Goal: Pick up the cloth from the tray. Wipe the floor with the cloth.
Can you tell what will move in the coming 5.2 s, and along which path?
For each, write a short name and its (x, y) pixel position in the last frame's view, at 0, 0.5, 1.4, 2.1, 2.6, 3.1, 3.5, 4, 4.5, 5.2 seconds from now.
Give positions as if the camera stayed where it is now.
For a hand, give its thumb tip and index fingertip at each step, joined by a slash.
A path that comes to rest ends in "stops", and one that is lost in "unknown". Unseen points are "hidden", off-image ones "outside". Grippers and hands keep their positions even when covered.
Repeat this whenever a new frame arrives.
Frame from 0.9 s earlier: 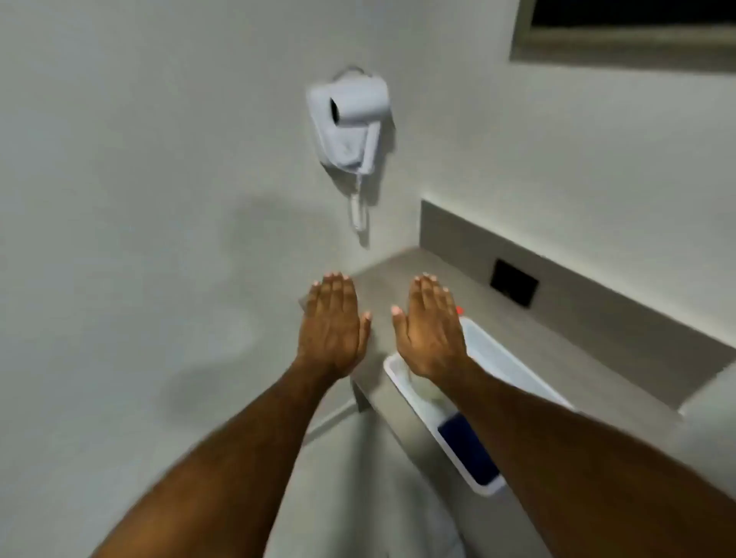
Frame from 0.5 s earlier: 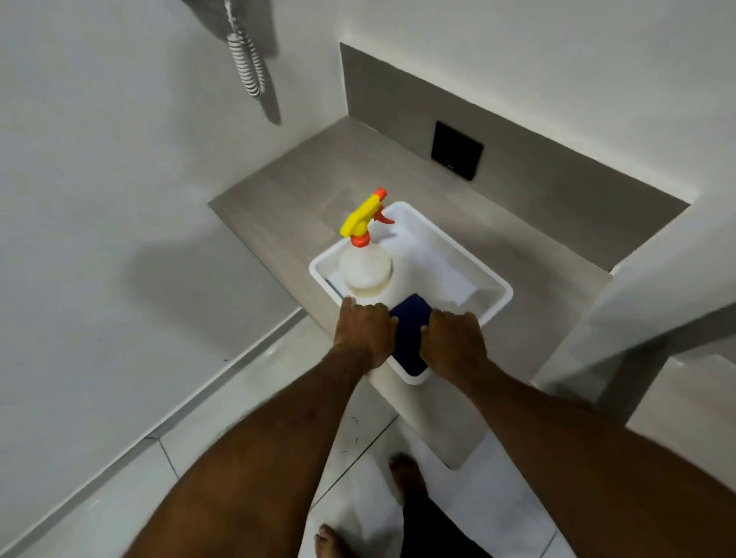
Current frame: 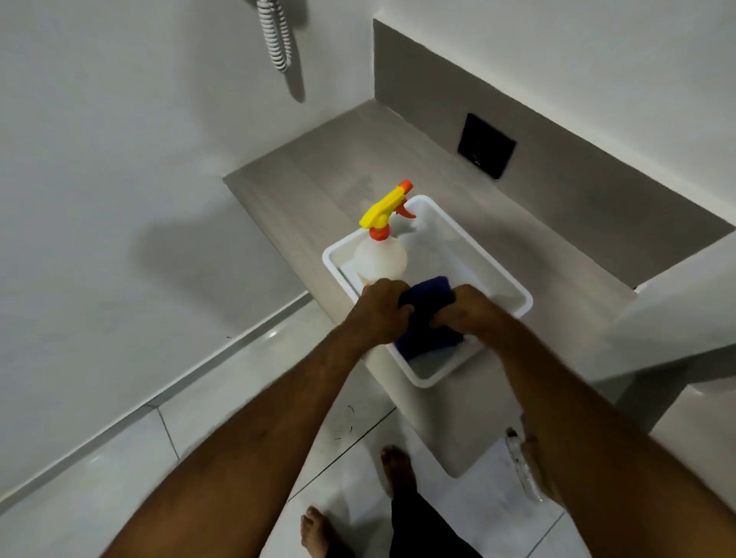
folded dark blue cloth: (427, 316) (254, 367) (342, 420) (319, 437) (315, 403) (344, 424) (342, 417) (349, 406) (341, 403) (359, 401)
left hand: (408, 305)/(407, 299) (224, 381)/(188, 357) (306, 483)/(277, 442) (306, 479)/(277, 439) (322, 457)/(288, 425) (323, 456)/(288, 424) (320, 455)/(288, 425) (297, 466)/(262, 438) stops
right hand: (432, 322)/(440, 311) (278, 366)/(274, 349) (344, 421)/(349, 401) (328, 447)/(314, 446) (315, 417)/(306, 405) (338, 440)/(334, 424) (332, 424)/(339, 409) (344, 413)/(350, 398) (339, 415)/(338, 398) (353, 405)/(361, 390)

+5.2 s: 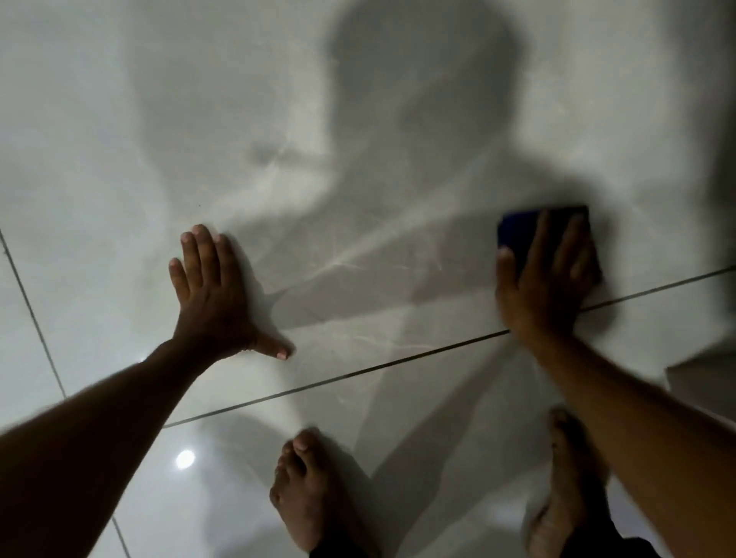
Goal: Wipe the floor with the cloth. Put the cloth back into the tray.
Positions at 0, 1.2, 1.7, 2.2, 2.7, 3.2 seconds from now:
folded dark blue cloth: (549, 250) (378, 340) hidden hidden hidden hidden
left hand: (297, 355)/(225, 243) (353, 339)/(345, 331) unknown
right hand: (501, 249)/(539, 218) (434, 348)/(425, 295) unknown

